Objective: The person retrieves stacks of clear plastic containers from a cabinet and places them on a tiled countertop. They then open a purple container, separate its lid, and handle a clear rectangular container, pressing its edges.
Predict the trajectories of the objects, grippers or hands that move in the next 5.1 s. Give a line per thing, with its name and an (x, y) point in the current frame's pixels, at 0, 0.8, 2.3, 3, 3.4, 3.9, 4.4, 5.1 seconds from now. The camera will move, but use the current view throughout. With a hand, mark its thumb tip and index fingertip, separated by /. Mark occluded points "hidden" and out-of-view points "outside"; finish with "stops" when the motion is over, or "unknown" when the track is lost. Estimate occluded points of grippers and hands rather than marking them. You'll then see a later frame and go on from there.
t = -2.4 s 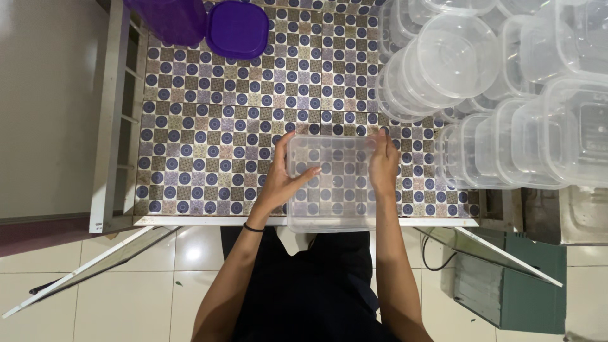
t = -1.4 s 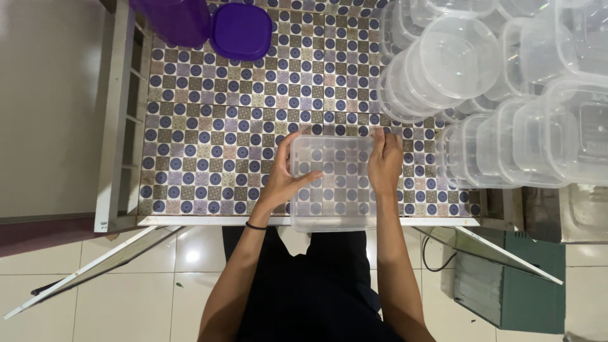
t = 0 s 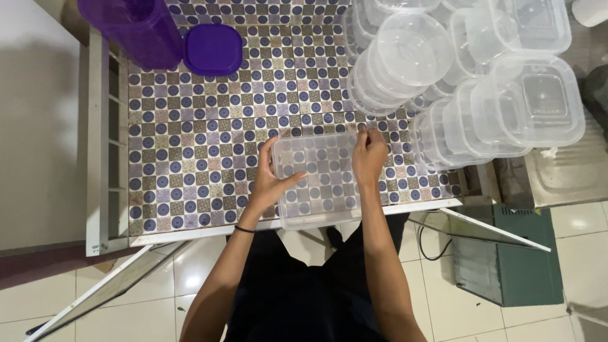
left hand: (305, 177)/(278, 137) (298, 200)/(275, 180) (314, 152)/(278, 136) (316, 162)/(287, 133) (315, 160)/(291, 133) (311, 162)/(291, 136) stops
right hand: (364, 128)/(360, 136) (354, 157)/(370, 142) (340, 139)/(355, 127) (343, 141)/(355, 129) (357, 141)/(357, 134) (359, 140)/(356, 131) (350, 127)/(350, 128) (354, 123)/(348, 128)

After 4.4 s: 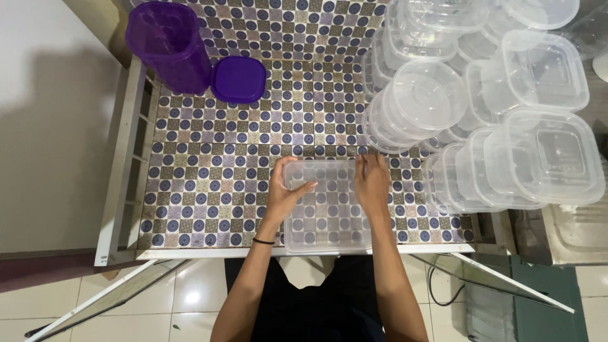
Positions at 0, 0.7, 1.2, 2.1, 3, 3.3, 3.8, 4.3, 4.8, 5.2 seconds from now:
left hand: (317, 187)/(299, 161) (317, 186)/(299, 160) (319, 185)/(299, 159) (316, 184)/(297, 160) (298, 181)/(273, 160) (297, 179)/(278, 157) (283, 176)/(288, 161) (279, 173)/(286, 161) stops
right hand: (360, 159)/(360, 160) (364, 155)/(358, 159) (368, 156)/(362, 161) (380, 156)/(371, 166) (356, 164)/(365, 154) (350, 171)/(356, 158) (358, 154)/(357, 162) (362, 151)/(360, 158) stops

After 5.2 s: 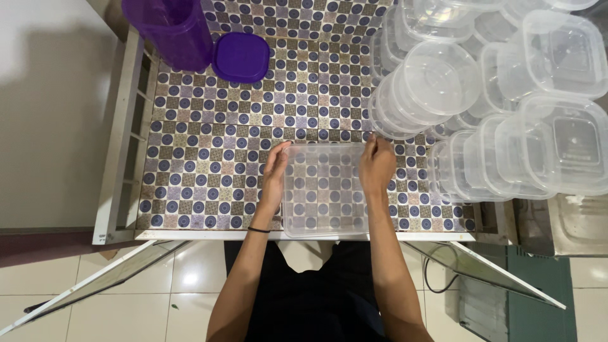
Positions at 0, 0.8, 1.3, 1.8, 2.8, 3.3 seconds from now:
left hand: (284, 154)/(291, 143) (285, 174)/(276, 162) (300, 188)/(290, 172) (310, 169)/(297, 145) (315, 174)/(299, 145) (314, 176)/(299, 145)
right hand: (374, 135)/(368, 143) (371, 173)/(387, 160) (369, 179)/(381, 163) (369, 158)/(370, 154) (376, 158)/(373, 160) (380, 157)/(375, 159)

